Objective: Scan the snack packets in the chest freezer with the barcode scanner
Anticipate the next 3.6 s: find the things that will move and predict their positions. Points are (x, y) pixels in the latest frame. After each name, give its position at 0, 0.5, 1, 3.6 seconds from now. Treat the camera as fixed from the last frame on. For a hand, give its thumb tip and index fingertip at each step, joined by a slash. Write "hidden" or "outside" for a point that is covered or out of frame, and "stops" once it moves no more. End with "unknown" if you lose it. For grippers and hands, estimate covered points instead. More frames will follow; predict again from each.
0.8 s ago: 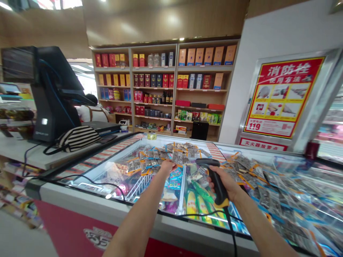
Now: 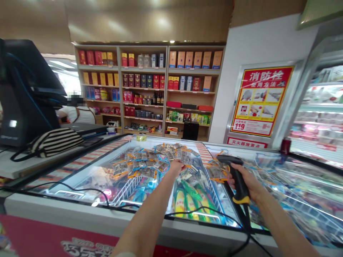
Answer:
black and yellow barcode scanner: (237, 177) (271, 185) (251, 180) (284, 191)
clear snack packet with orange edge: (185, 167) (219, 172) (216, 171) hidden
left hand: (185, 165)/(184, 161) (217, 174)/(218, 173) (184, 164)/(182, 162) unknown
right hand: (229, 165)/(229, 171) (262, 174)/(262, 177) (244, 169)/(245, 174) (274, 178)/(276, 182)

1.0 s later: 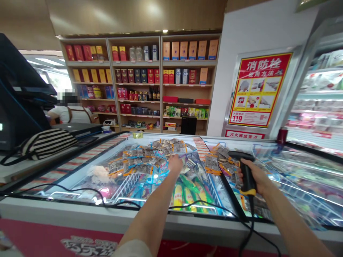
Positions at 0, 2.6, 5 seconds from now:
black and yellow barcode scanner: (246, 172) (278, 181) (203, 182)
right hand: (240, 162)/(240, 166) (269, 169)/(270, 173) (195, 168)/(194, 175)

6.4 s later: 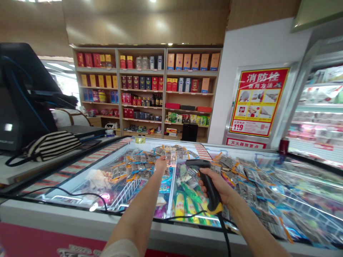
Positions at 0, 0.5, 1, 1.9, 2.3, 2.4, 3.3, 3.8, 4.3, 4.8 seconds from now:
black and yellow barcode scanner: (208, 183) (212, 181) (269, 187) (217, 176) (205, 179) (205, 181) (211, 187) (209, 189) (245, 182) (279, 192)
clear snack packet with orange edge: (170, 157) (171, 156) (213, 168) hidden hidden hidden hidden hidden hidden hidden
clear snack packet with orange edge: hidden hidden hidden (154, 164) (170, 171) (173, 172) (176, 157) (174, 156) (189, 158) (223, 174)
left hand: (167, 161)/(166, 157) (169, 160)/(167, 156) (209, 169)/(209, 165) (162, 170)/(159, 165) (172, 172)/(171, 168) (173, 173)/(167, 168) (169, 164)/(171, 154) (167, 163)/(170, 153) (190, 165)/(191, 155) (224, 176)/(228, 170)
right hand: (200, 170)/(200, 176) (206, 168)/(205, 173) (260, 175)/(261, 179) (210, 165)/(211, 170) (199, 168)/(200, 173) (199, 169)/(199, 175) (203, 175)/(201, 181) (201, 176)/(200, 182) (236, 170)/(237, 174) (267, 178)/(268, 182)

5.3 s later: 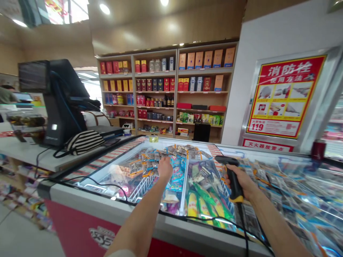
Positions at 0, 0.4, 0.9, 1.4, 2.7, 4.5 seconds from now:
black and yellow barcode scanner: (233, 178) (211, 177) (220, 181) (222, 188) (318, 202) (219, 188)
clear snack packet with orange edge: hidden (168, 170) (185, 177) (184, 164) (245, 168) hidden
left hand: (168, 164)/(171, 159) (171, 176)/(174, 177) (185, 177)/(179, 172) (180, 169)/(179, 161) (242, 171)/(236, 163) (179, 163)/(178, 162)
right hand: (226, 166)/(226, 171) (205, 166)/(205, 171) (212, 169)/(213, 174) (214, 174)/(214, 180) (302, 186)/(304, 190) (210, 174)/(210, 180)

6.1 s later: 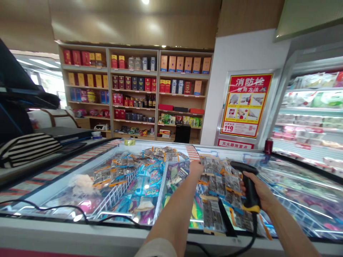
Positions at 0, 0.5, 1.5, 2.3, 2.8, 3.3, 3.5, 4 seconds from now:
black and yellow barcode scanner: (249, 186) (243, 185) (192, 181) (189, 183) (189, 186) (191, 188) (197, 184) (252, 186)
clear snack packet with orange edge: hidden hidden (125, 164) (129, 161) (153, 158) (157, 159) (158, 159) (201, 166)
right hand: (241, 174)/(242, 177) (233, 173)/(234, 177) (186, 170)/(185, 175) (183, 170)/(183, 176) (183, 171)/(183, 177) (184, 173)/(183, 180) (192, 171)/(191, 176) (243, 174)/(244, 178)

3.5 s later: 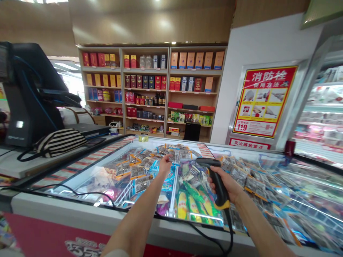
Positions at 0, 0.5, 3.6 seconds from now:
black and yellow barcode scanner: (217, 181) (276, 188) (209, 187)
clear snack packet with orange edge: (173, 156) (216, 164) hidden
left hand: (171, 165)/(173, 156) (210, 169)/(214, 160) (168, 156)/(166, 155)
right hand: (211, 168)/(209, 173) (266, 175)/(267, 179) (200, 174)/(199, 179)

